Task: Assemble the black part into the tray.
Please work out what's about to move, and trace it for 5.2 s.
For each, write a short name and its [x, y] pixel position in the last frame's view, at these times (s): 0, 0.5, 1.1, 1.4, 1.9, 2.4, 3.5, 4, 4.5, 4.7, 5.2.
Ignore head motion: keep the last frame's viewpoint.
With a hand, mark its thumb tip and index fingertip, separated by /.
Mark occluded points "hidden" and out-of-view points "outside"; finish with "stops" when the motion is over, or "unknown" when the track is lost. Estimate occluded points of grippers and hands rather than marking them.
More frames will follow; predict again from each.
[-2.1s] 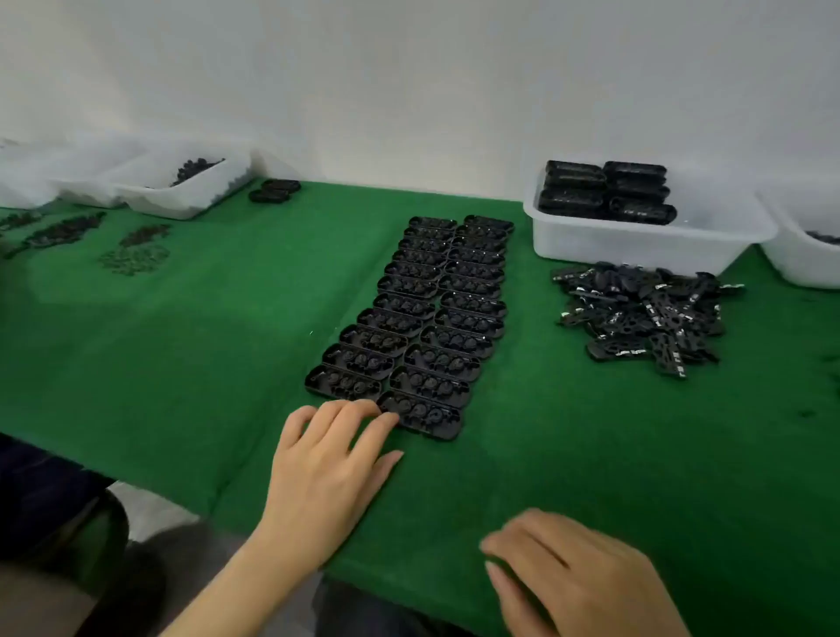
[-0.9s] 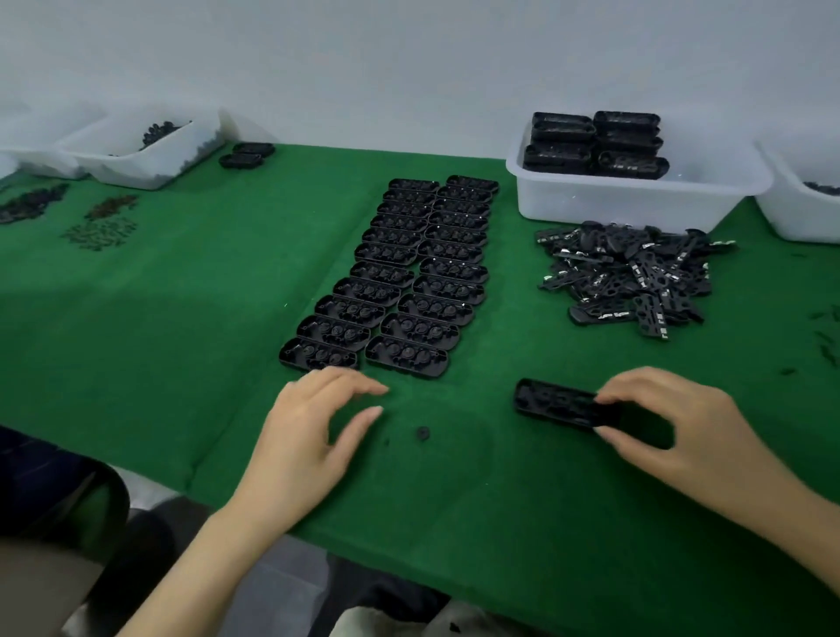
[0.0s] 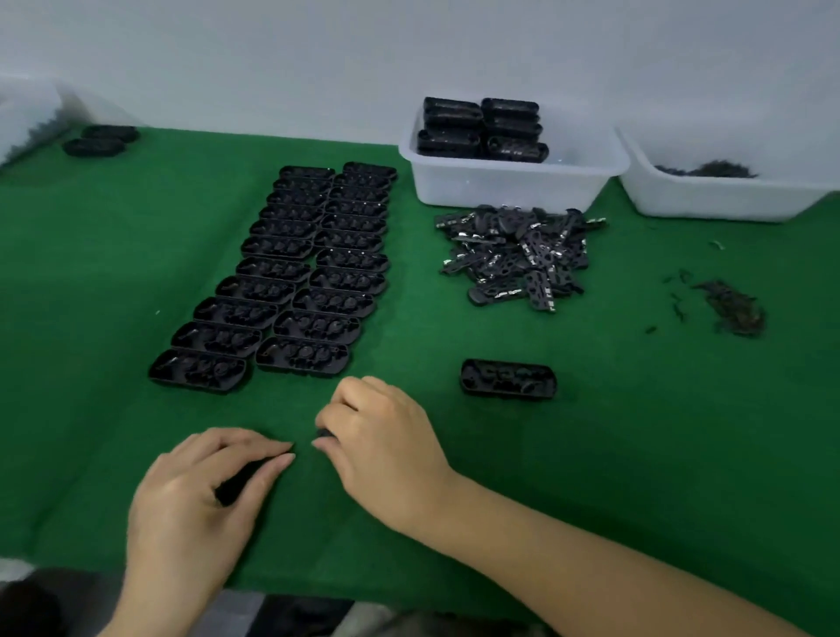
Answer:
small black gear: [323, 433] hidden hidden hidden hidden hidden hidden hidden [594, 368] [594, 368] [563, 369]
left hand: [289, 454]/[288, 449] [412, 419]/[415, 411] [483, 374]/[483, 371] [492, 387]/[490, 389] [486, 389]/[487, 389] [487, 384]/[488, 391] [481, 387]/[485, 391] [480, 387]/[484, 389] [485, 364]/[487, 358] [489, 348]/[496, 343] [496, 367]/[494, 364]
right hand: [314, 431]/[326, 422] [467, 395]/[461, 395] [530, 381]/[532, 372] [517, 376]/[527, 376] [509, 357]/[521, 357] [511, 353]/[523, 355] [521, 375]/[518, 374] [531, 359]/[533, 364] [604, 351]/[601, 351] [608, 338]/[606, 328] [583, 365]/[580, 357]

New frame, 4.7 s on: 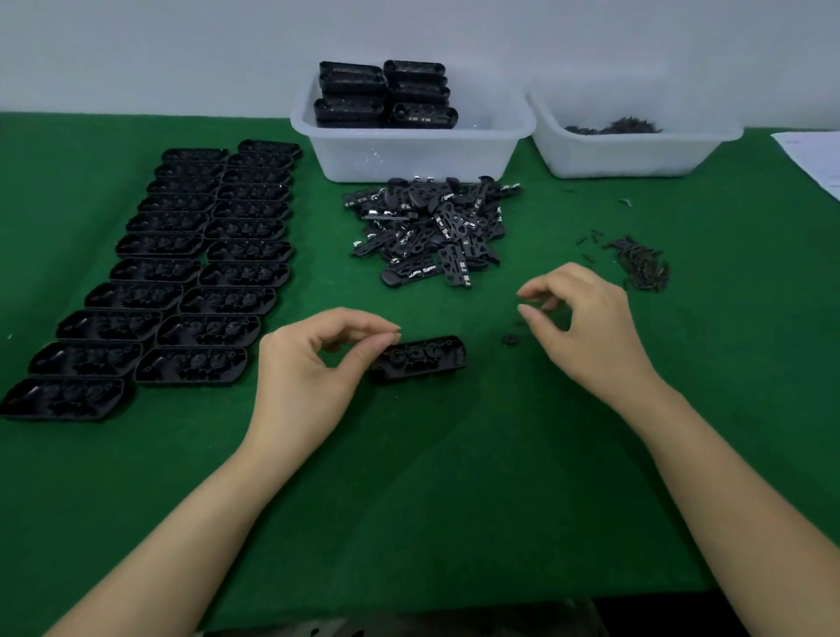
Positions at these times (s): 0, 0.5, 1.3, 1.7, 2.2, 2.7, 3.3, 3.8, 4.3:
small black gear: [509, 339] [479, 344] [426, 353] hidden hidden hidden hidden hidden hidden
left hand: [392, 334]/[397, 329] [405, 352]/[403, 350] [405, 357]/[405, 354] [415, 341]/[416, 338] [437, 351]/[438, 347] [436, 353]/[439, 350] [420, 358]/[421, 355] [413, 351]/[409, 348] [404, 360]/[393, 328]
right hand: [519, 307]/[517, 298] [497, 338]/[493, 330] [433, 349]/[435, 350] [425, 384]/[442, 339] [426, 385]/[443, 344] [535, 322]/[529, 315] [524, 314]/[524, 317] [457, 319]/[453, 313] [403, 343]/[415, 339]

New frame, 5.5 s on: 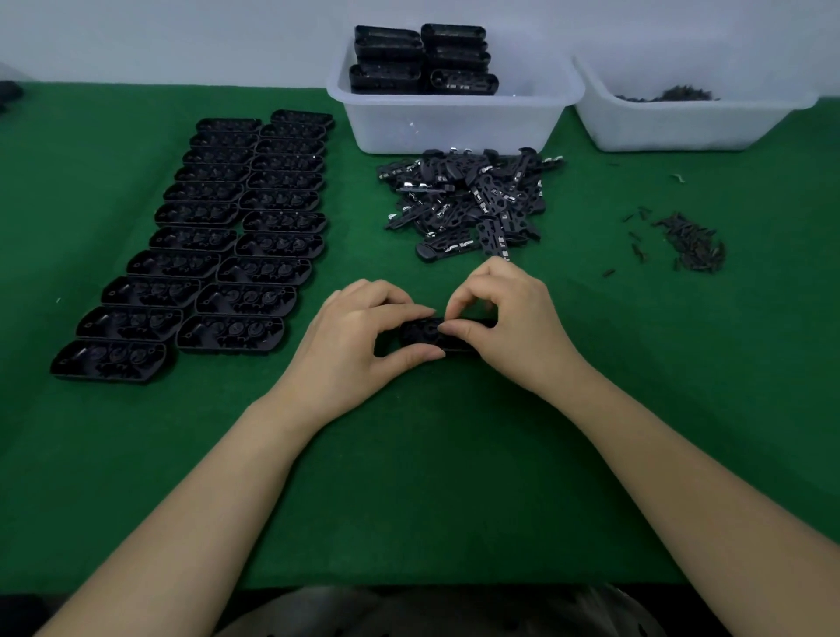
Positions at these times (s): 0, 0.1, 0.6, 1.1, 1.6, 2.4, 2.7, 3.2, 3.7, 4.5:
flat black plate with metal clips: [493, 238] [493, 238] [493, 238] [520, 230] [456, 257] [432, 314] [449, 323] [460, 324] stops
left hand: [443, 349]/[435, 314] [444, 352]/[431, 312] [447, 348]/[435, 306] [436, 309]/[422, 287] [468, 263]/[468, 249] [441, 334]/[439, 292] [461, 330]/[473, 303] [477, 325]/[483, 290] [436, 357]/[442, 336] [433, 351]/[455, 332]
right hand: [436, 323]/[447, 318] [433, 324]/[452, 317] [470, 264]/[490, 264] [519, 240]/[528, 227] [450, 304]/[472, 271] [467, 366]/[475, 304] [465, 351]/[479, 314] [464, 349]/[481, 312] [465, 350]/[480, 313] [609, 273]/[607, 276]

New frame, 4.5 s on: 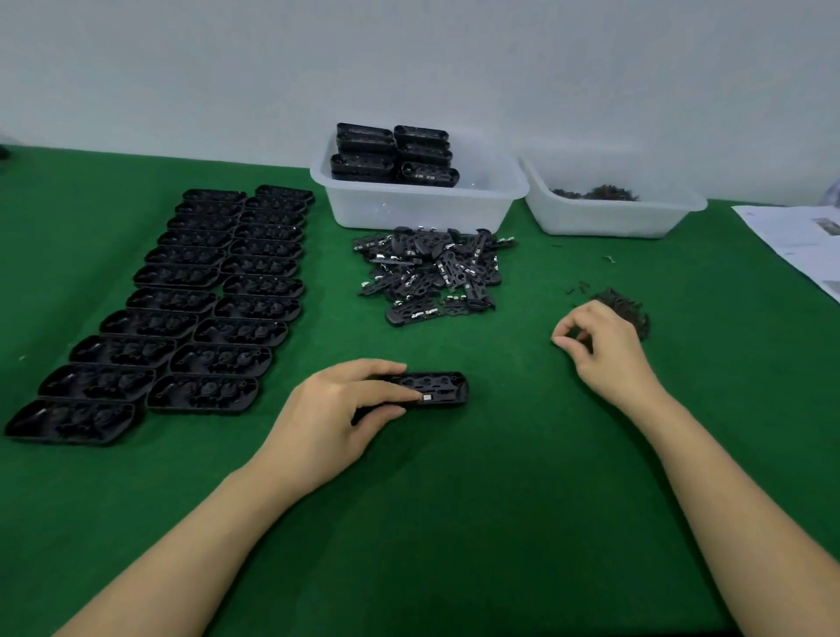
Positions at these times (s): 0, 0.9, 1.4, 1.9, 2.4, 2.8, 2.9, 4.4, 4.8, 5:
black oblong plastic tray: [421, 390] [420, 389] [421, 387] [420, 388] [420, 387] [420, 386] [421, 387] [372, 109] [364, 125] [364, 122]
flat black plate with metal clips: [424, 387] [423, 388] [422, 386] [422, 387] [422, 386] [423, 385] [424, 386] [372, 108] [364, 124] [364, 121]
tiny dark pin: [554, 338] [439, 386] [439, 380] hidden hidden hidden hidden hidden hidden hidden
left hand: [401, 410]/[422, 392] [399, 412]/[423, 392] [398, 409]/[423, 391] [396, 411]/[421, 393] [395, 413]/[418, 393] [395, 410]/[417, 392] [395, 410]/[417, 392] [354, 114]/[357, 92] [351, 127]/[352, 111] [332, 103]/[328, 85]
right hand: [556, 339]/[555, 342] [439, 384]/[439, 384] [438, 379]/[438, 378] [437, 389]/[447, 372] [436, 384]/[452, 368] [435, 392]/[451, 371] [438, 395]/[451, 374] [377, 116]/[385, 106] [376, 127]/[380, 114] [376, 99]/[382, 93]

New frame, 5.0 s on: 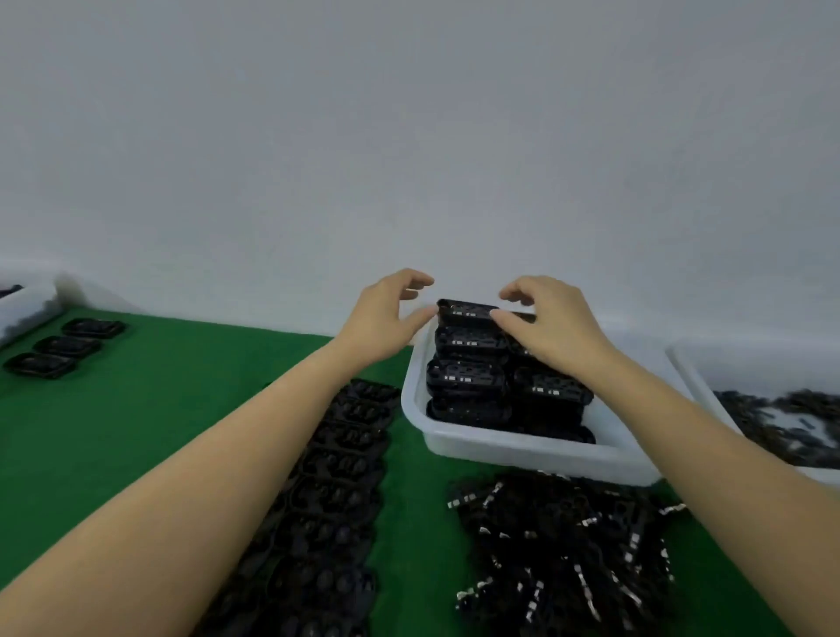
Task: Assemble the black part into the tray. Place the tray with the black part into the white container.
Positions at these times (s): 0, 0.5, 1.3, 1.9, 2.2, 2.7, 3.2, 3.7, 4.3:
left hand: [435, 308]/[432, 284] outside outside outside outside outside outside outside outside
right hand: [490, 307]/[496, 293] outside outside outside outside outside outside outside outside

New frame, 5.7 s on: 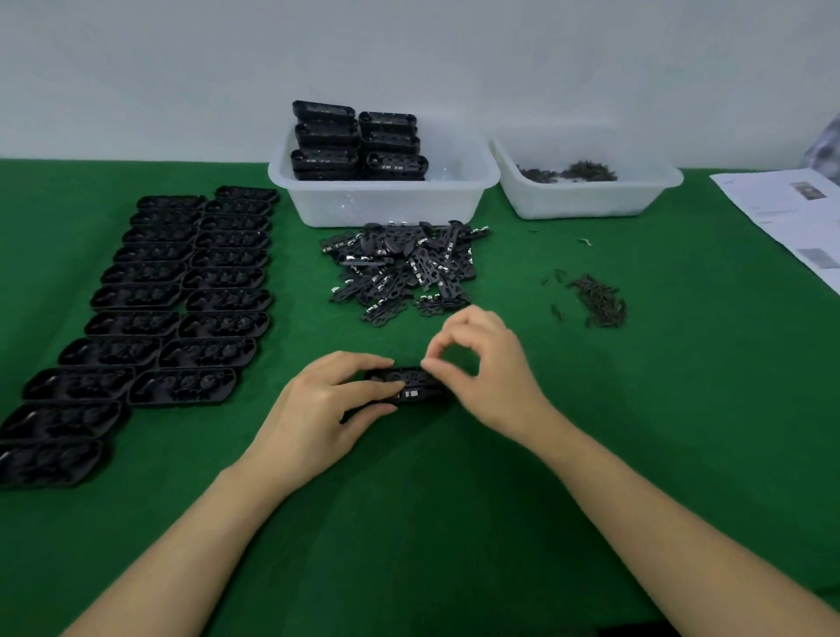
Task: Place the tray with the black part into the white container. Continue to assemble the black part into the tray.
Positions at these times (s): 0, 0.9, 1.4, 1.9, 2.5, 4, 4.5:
black oblong plastic tray: [408, 385] [406, 384] [407, 383] [401, 353] [397, 168] [378, 156] [378, 156]
black oblong plastic tray: [182, 386] [182, 386] [182, 386] [182, 386] hidden [187, 384] [217, 394]
flat black plate with metal clips: [409, 384] [408, 383] [408, 382] [401, 350] [397, 163] [376, 154] [376, 154]
left hand: [398, 406]/[398, 388] [388, 403]/[397, 384] [387, 399]/[394, 382] [386, 375]/[394, 352] [391, 180]/[387, 167] [189, 349]/[179, 336] [159, 429]/[161, 424]
right hand: [417, 362]/[424, 362] [429, 379]/[440, 363] [416, 382]/[427, 363] [410, 369]/[405, 334] [410, 191]/[428, 163] [265, 360]/[294, 349] [225, 410]/[250, 371]

